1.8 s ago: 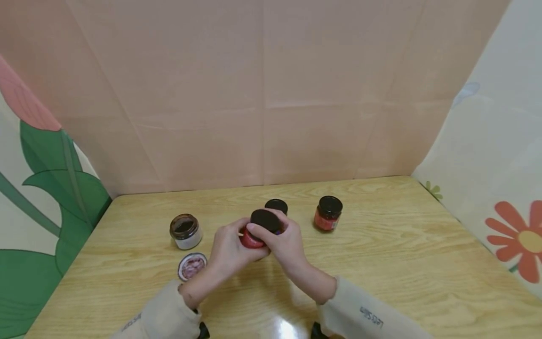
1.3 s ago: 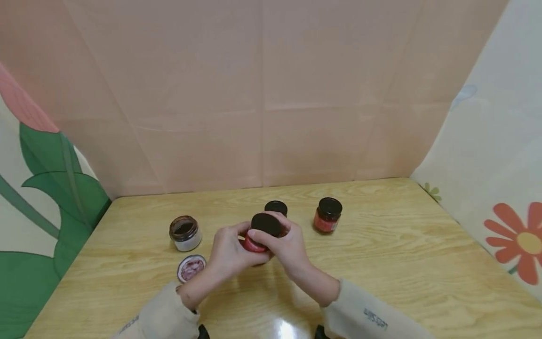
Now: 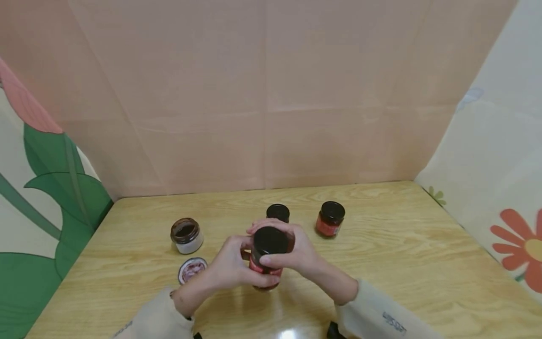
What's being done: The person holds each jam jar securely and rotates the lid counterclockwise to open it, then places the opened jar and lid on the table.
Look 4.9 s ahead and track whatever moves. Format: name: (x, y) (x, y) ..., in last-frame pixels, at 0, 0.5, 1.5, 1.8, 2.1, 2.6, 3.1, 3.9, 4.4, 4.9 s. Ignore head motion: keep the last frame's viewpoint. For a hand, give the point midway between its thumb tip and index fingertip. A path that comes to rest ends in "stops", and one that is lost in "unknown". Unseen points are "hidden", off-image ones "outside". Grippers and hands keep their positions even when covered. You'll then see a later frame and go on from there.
red-label jam jar: (266, 260) (266, 256) (263, 247) (262, 248) (263, 252) (263, 258) (264, 249) (265, 251) (260, 250) (250, 241)
black jar lid with white underside: (271, 240) (271, 238) (271, 230) (271, 232) (271, 237) (270, 243) (271, 233) (274, 233) (275, 232) (282, 227)
left hand: (285, 264) (284, 263) (280, 250) (281, 255) (283, 259) (284, 264) (284, 255) (284, 257) (282, 252) (269, 246)
right hand: (266, 241) (269, 239) (273, 230) (273, 232) (272, 235) (276, 242) (273, 234) (274, 233) (276, 230) (282, 227)

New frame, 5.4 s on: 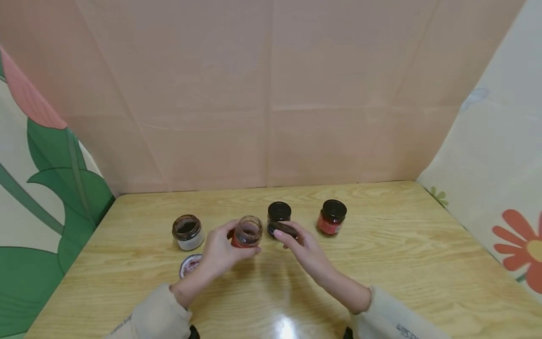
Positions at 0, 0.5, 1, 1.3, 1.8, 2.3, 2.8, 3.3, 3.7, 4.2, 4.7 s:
red-label jam jar: (247, 234) (243, 230) (241, 229) (241, 227) (239, 227) stops
black jar lid with white underside: (285, 229) (283, 233) (275, 245) (272, 247) (269, 251) (267, 256) (263, 258) (263, 259) (231, 260) stops
left hand: (264, 235) (259, 232) (257, 230) (256, 228) (254, 230) (253, 230) (254, 228) (253, 229) (251, 229) (250, 228) (250, 224)
right hand: (286, 229) (285, 234) (280, 244) (276, 249) (274, 249) (273, 254) stops

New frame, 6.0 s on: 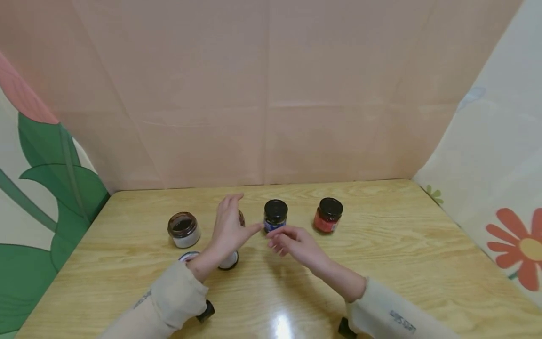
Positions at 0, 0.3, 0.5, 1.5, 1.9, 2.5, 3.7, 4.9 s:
blue-label jam jar: (275, 218) (275, 218) (275, 218) (275, 218) (275, 218) (275, 218) (280, 224) (283, 231)
black jar lid with white underside: (275, 208) (275, 208) (275, 208) (275, 208) (275, 208) (276, 209) (285, 212) (290, 217)
left hand: (263, 209) (266, 208) (271, 207) (284, 210) (287, 216) (288, 221) (296, 226) (303, 232)
right hand: (282, 238) (287, 234) (292, 230) (306, 224) (307, 224) (305, 223) (304, 216) (291, 217)

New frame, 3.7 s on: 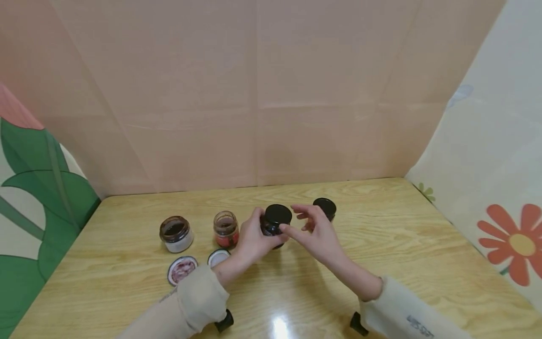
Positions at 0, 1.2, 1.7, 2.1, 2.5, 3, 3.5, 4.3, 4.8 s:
blue-label jam jar: (274, 226) (277, 233) (278, 237) (278, 245) (278, 242) stops
black jar lid with white underside: (278, 214) (283, 219) (283, 223) (283, 231) stops
left hand: (290, 227) (296, 234) (295, 238) stops
right hand: (297, 217) (284, 219) (284, 224) (285, 230) (285, 227) (291, 226) stops

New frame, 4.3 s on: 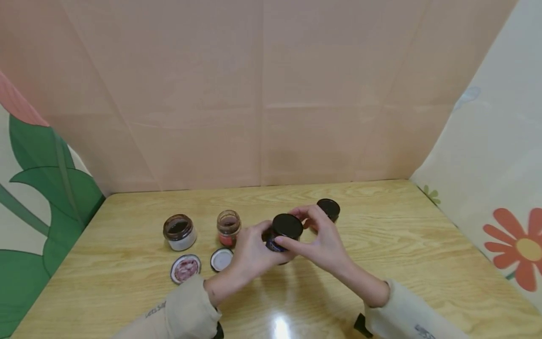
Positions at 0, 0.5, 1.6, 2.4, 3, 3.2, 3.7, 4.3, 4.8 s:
blue-label jam jar: (280, 238) (280, 239) (278, 236) (280, 238) (279, 234) (277, 232) (275, 229) stops
black jar lid with white underside: (287, 226) (286, 228) (284, 222) (289, 223) (295, 213) (299, 214) (303, 218) (306, 226) (308, 230)
left hand: (299, 242) (298, 243) (296, 239) (302, 242) (297, 235) (293, 230) (290, 227) stops
right hand: (294, 228) (294, 228) (291, 224) (293, 223) (304, 213) (307, 213) (315, 214) (316, 222) (320, 226)

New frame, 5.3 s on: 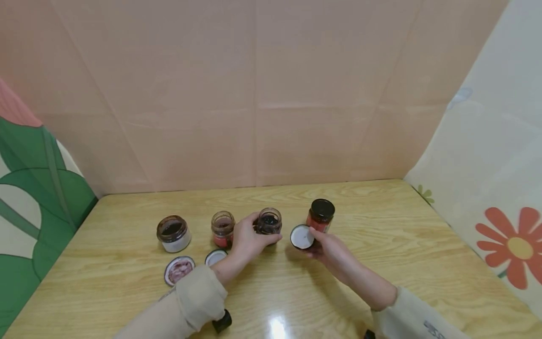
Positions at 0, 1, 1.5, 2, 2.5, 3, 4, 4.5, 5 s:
black jar lid with white underside: (302, 237) (286, 257) (281, 260) (276, 261) stops
left hand: (284, 226) (280, 224) (279, 222) (278, 217) (278, 216) (281, 213) (302, 214) (320, 216) (320, 215)
right hand: (315, 233) (300, 255) (295, 259) (295, 255) (298, 250) (303, 245) (323, 231) (341, 219) (344, 217)

